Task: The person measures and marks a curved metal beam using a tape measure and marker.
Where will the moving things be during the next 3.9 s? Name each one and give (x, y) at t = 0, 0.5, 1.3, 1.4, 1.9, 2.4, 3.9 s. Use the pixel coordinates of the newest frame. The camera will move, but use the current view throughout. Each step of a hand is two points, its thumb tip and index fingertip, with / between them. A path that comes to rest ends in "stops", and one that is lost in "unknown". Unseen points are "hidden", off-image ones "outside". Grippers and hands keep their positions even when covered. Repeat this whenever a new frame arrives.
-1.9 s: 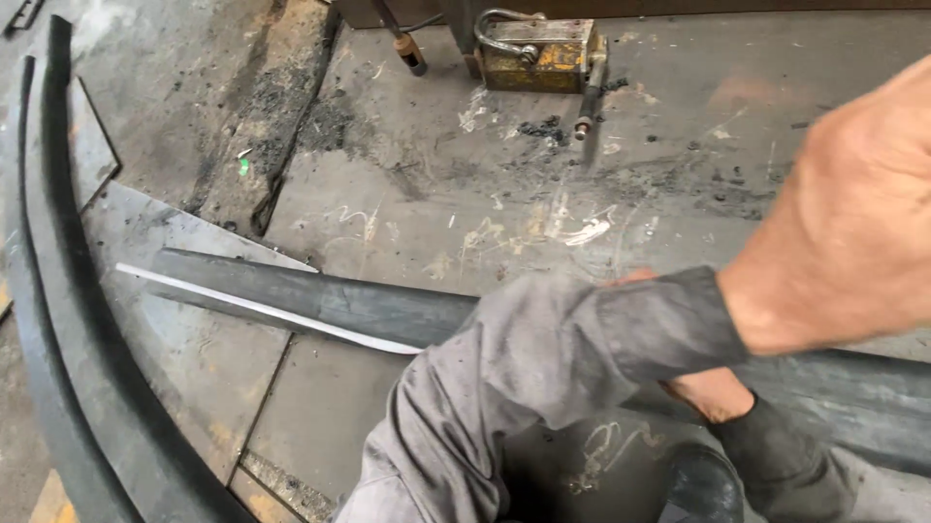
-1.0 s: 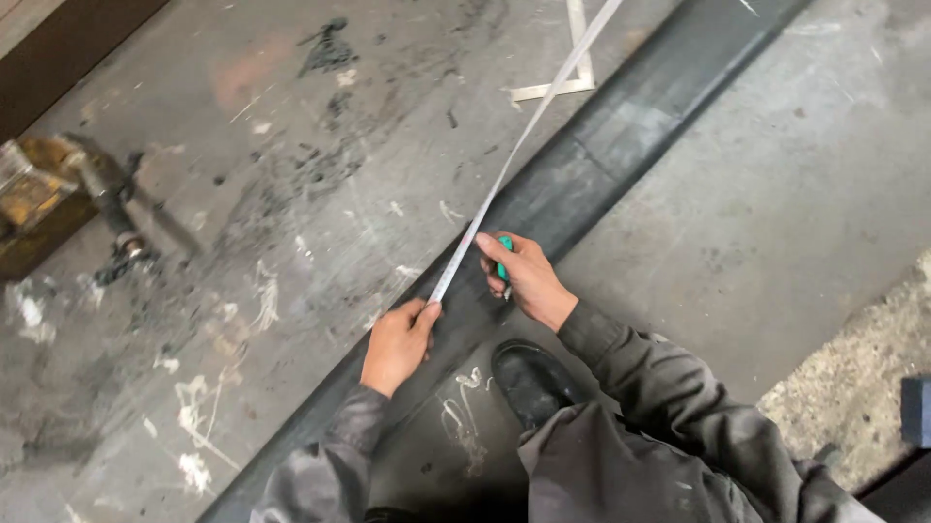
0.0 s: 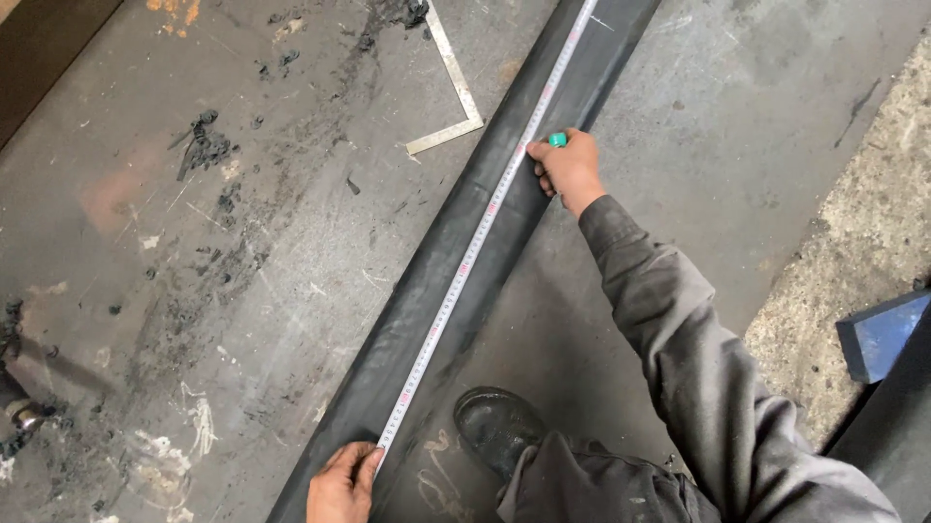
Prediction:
white tape measure: (482, 235) (483, 221) (489, 202) (493, 195) (503, 178) stops
green marker: (557, 141) (549, 144) (544, 134) (548, 127) (556, 116) (566, 110) (570, 102)
left hand: (379, 451)/(374, 446) (377, 455)/(373, 446) (369, 431)/(364, 422) (372, 418)/(365, 410) (387, 385)/(384, 374) (393, 375)/(392, 353) (399, 362)/(396, 346)
right hand: (532, 146)/(541, 150) (524, 143)/(543, 113) (525, 137)/(534, 100) (530, 132)/(540, 93) (538, 120)/(552, 78) (544, 114)/(564, 73) (547, 108)/(571, 67)

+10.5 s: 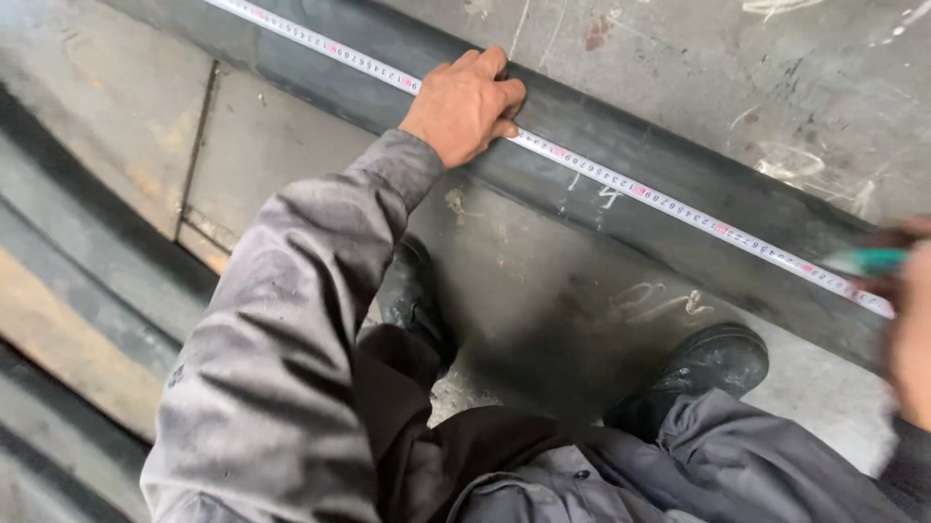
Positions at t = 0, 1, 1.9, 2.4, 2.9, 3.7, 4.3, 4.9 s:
white tape measure: (582, 166) (514, 137) (515, 136) (515, 133) (513, 133) (511, 132) (523, 137) (505, 129)
green marker: (870, 261) (555, 170) (551, 169) (552, 170) (555, 169) (566, 160) (563, 218) (568, 166)
left hand: (515, 139)/(505, 117) (493, 118)/(501, 102) (494, 112)/(507, 100) (493, 114)/(506, 100) (493, 116)/(504, 102) (491, 109)/(505, 99) (493, 108)/(503, 102) (482, 101)/(491, 99)
right hand: (918, 259)/(893, 244) (538, 167)/(548, 153) (533, 164)/(542, 150) (532, 162)/(544, 149) (534, 162)/(547, 150) (542, 158)/(553, 146) (554, 197)/(564, 188) (550, 149)/(562, 141)

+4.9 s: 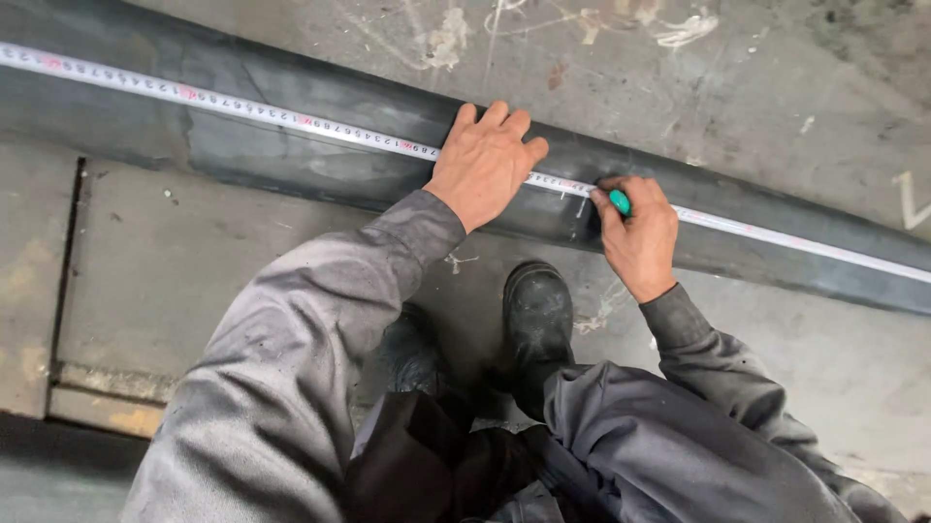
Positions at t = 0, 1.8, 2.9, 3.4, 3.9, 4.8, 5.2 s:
white tape measure: (545, 180) (181, 90) (113, 72) (121, 82) (426, 155) (450, 154) (433, 150)
green marker: (620, 202) hidden hidden hidden (654, 192) (668, 197) (667, 200)
left hand: (522, 159)/(525, 154) outside outside outside unknown

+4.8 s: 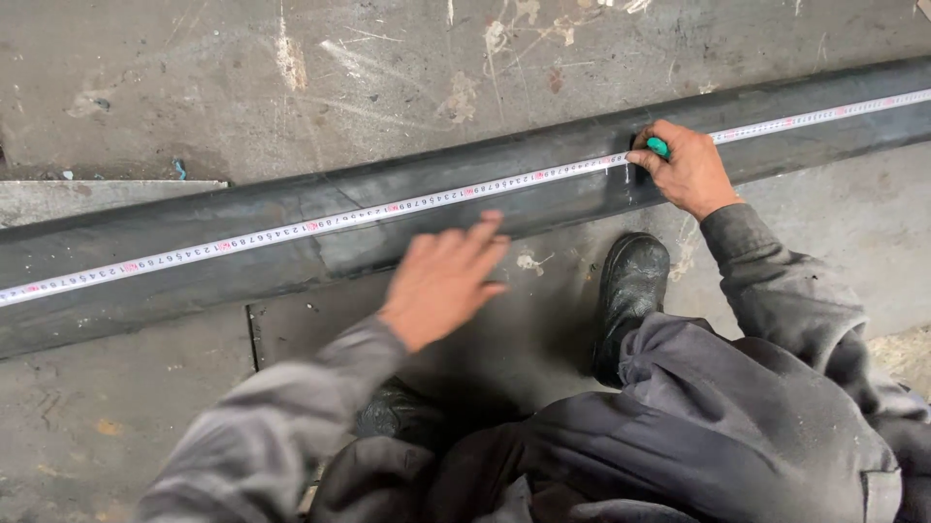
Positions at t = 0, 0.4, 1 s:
white tape measure: (465, 193) (452, 196) (373, 210)
left hand: (496, 292)/(495, 239) (571, 274)/(566, 219) (460, 290)/(442, 243)

